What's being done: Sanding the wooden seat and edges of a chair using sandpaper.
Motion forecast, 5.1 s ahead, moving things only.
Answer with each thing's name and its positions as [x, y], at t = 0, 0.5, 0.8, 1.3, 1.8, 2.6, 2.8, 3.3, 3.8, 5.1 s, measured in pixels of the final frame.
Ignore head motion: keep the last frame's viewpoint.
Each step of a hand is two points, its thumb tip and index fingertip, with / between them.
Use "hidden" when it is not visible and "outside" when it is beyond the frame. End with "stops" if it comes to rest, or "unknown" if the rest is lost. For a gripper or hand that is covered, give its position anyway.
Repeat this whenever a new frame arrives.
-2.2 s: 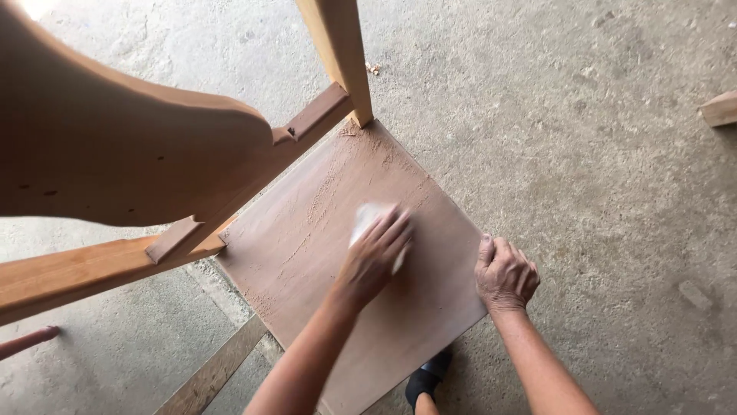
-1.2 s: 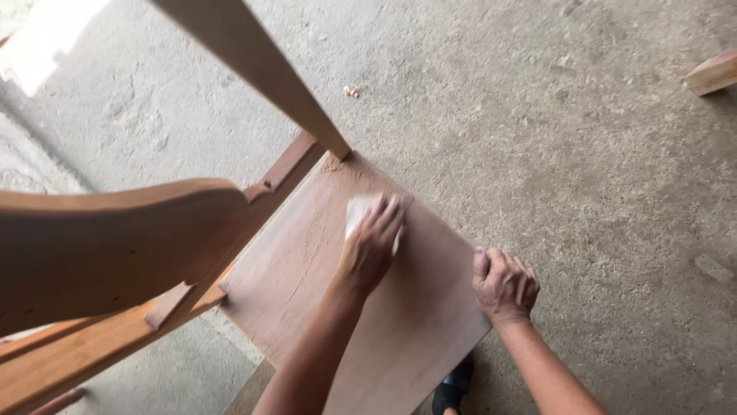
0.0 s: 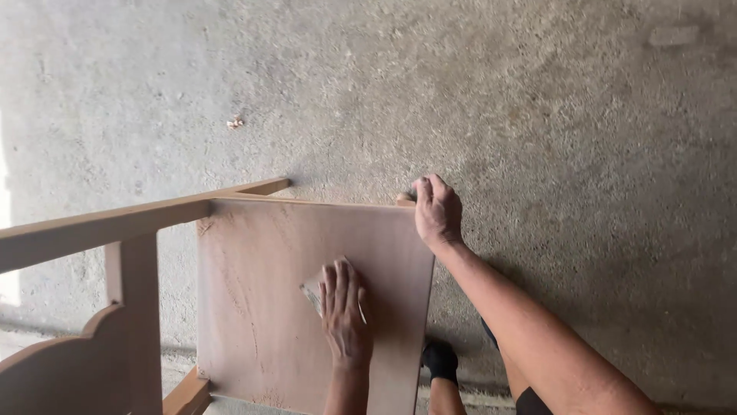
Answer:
folded sandpaper sheet: [327, 295] [344, 279] [336, 231] [338, 251] [335, 249] [329, 226] [332, 278] [314, 286] [277, 259] [349, 289]
left hand: [359, 288]/[349, 266] [374, 271]/[366, 248] [368, 229]/[359, 207] [368, 244]/[358, 221] [365, 247]/[357, 225] [360, 220]/[354, 200] [363, 276]/[356, 252] [347, 289]/[340, 264] [298, 245]/[288, 226] [381, 290]/[375, 265]
right hand: [423, 178]/[417, 187] [424, 172]/[423, 190] [422, 175]/[421, 193] [420, 174]/[420, 192] [419, 174]/[420, 189] [419, 175]/[423, 186] [421, 174]/[424, 184] [432, 185]/[430, 196] [408, 218]/[412, 202] [413, 202]/[413, 194]

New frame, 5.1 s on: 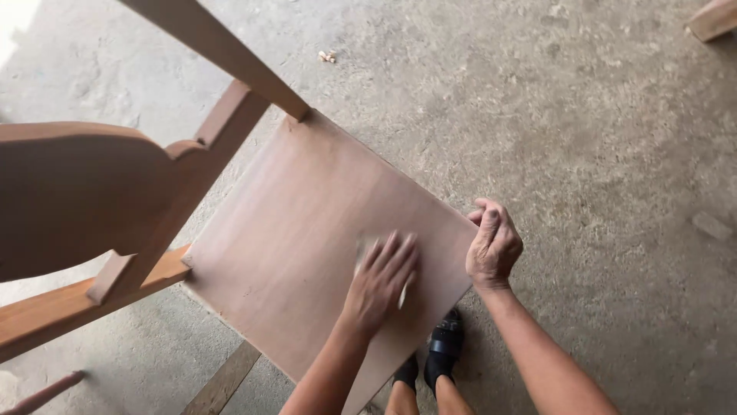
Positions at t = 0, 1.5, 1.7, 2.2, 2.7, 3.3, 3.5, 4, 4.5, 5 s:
folded sandpaper sheet: [379, 261] [386, 266] [421, 215] [432, 216] [422, 216] [398, 262] [395, 264] [390, 264] [385, 265] [387, 259]
left hand: [409, 273]/[414, 248] [421, 277]/[421, 253] [457, 228]/[453, 203] [460, 235]/[461, 209] [453, 233]/[455, 207] [426, 281]/[431, 256] [428, 284]/[431, 257] [424, 279]/[424, 250] [420, 273]/[419, 249] [420, 269]/[422, 244]
right hand: [488, 205]/[479, 199] [491, 191]/[491, 206] [489, 194]/[486, 203] [491, 193]/[490, 203] [486, 191]/[483, 200] [496, 187]/[483, 194] [500, 184]/[487, 192] [498, 181]/[487, 188] stops

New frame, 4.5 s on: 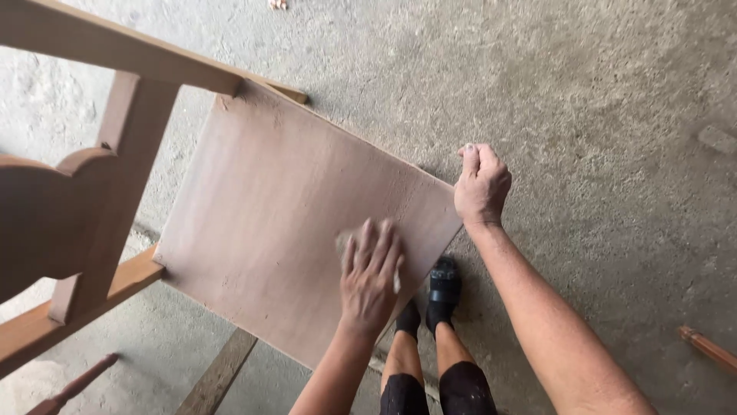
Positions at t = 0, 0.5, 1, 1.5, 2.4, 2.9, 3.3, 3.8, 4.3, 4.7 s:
folded sandpaper sheet: [362, 254] [362, 248] [357, 270] [367, 270] [485, 192] [500, 189] [518, 169] [529, 166] stops
left hand: [399, 257]/[396, 232] [399, 253]/[397, 227] [388, 277]/[391, 254] [399, 276]/[397, 253] [516, 203]/[520, 185] [526, 195]/[523, 175] [545, 173]/[547, 151] [554, 169]/[559, 149] [552, 176]/[562, 150] [550, 170]/[557, 146]
right hand: [472, 146]/[463, 153] [470, 142]/[462, 148] [470, 142]/[461, 147] [471, 146]/[460, 155] [472, 113]/[451, 126] [479, 143]/[458, 122] [442, 149]/[446, 121] [460, 157]/[474, 134] [468, 164]/[490, 136] [459, 155]/[474, 135]

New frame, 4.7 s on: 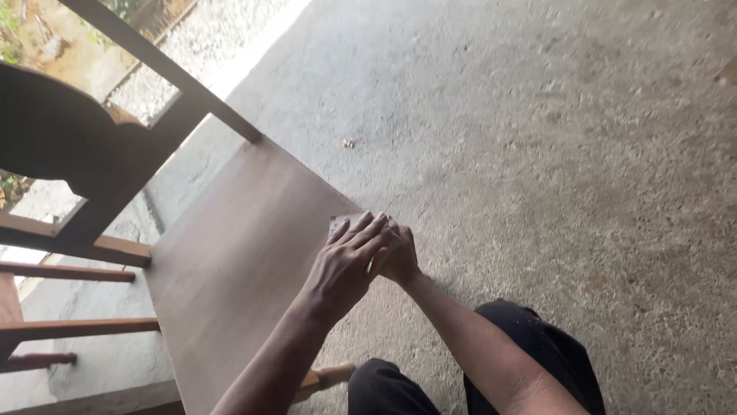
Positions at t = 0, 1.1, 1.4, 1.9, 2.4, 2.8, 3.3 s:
folded sandpaper sheet: [350, 233] [353, 235] [335, 254] [340, 236] [349, 217] [270, 235] [232, 257]
left hand: [384, 255]/[392, 232] [383, 263]/[393, 234] [370, 283]/[378, 255] [373, 259]/[385, 227] [382, 244]/[396, 218] [210, 213]/[239, 235] [194, 249]/[237, 262]
right hand: [353, 247]/[366, 230] [371, 231]/[369, 228] [361, 241]/[369, 225] [369, 222]/[366, 215] [371, 234]/[375, 203] [368, 208]/[361, 208] [236, 231]/[253, 223]

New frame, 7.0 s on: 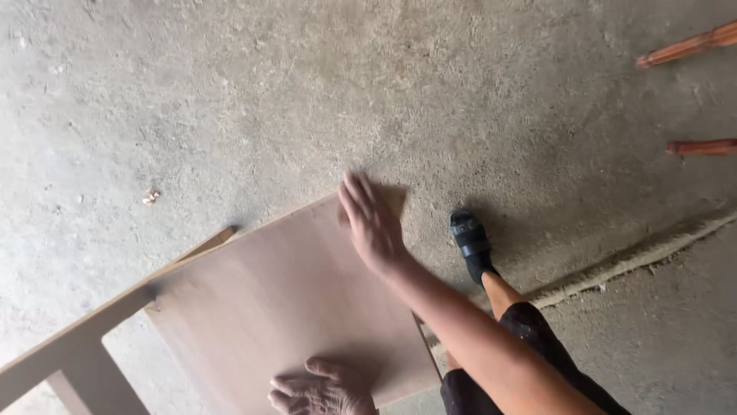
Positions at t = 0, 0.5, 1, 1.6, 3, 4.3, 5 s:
folded sandpaper sheet: [378, 203] [375, 205] [397, 251] [388, 226] [375, 208] [383, 224] [382, 218]
left hand: [308, 365]/[271, 386] [302, 362]/[264, 383] [300, 355]/[262, 376] [297, 353]/[262, 374] [303, 358]/[268, 375] [267, 322]/[233, 354] [249, 296]/[227, 327]
right hand: [353, 199]/[342, 179] [357, 231]/[336, 211] [374, 254]/[358, 242] [369, 240]/[353, 227] [345, 213]/[332, 197] [375, 206]/[363, 198] [380, 204]/[368, 206]

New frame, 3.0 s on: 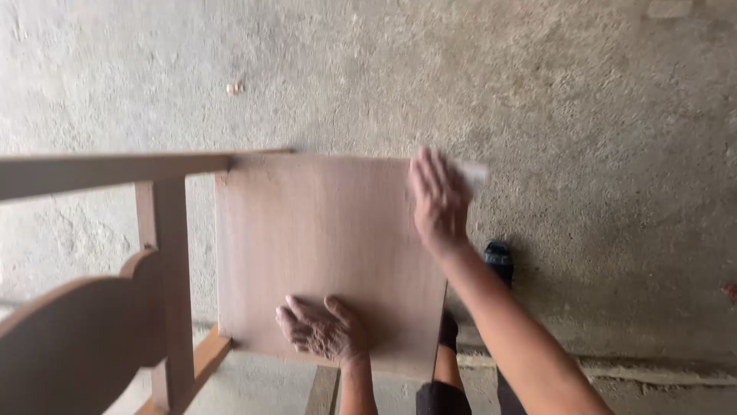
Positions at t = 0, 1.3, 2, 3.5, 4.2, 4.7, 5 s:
folded sandpaper sheet: [456, 182] [455, 200] [454, 195] [439, 182] [439, 154] [428, 178] [436, 184]
left hand: [327, 299]/[285, 303] [308, 253]/[261, 272] [294, 222]/[260, 244] [295, 219]/[261, 242] [304, 223]/[268, 240] stops
right hand: [423, 177]/[418, 157] [458, 180]/[444, 169] [460, 181]/[442, 179] [439, 178]/[425, 175] [448, 157]/[433, 154] [431, 180]/[427, 186] [434, 183]/[428, 184]

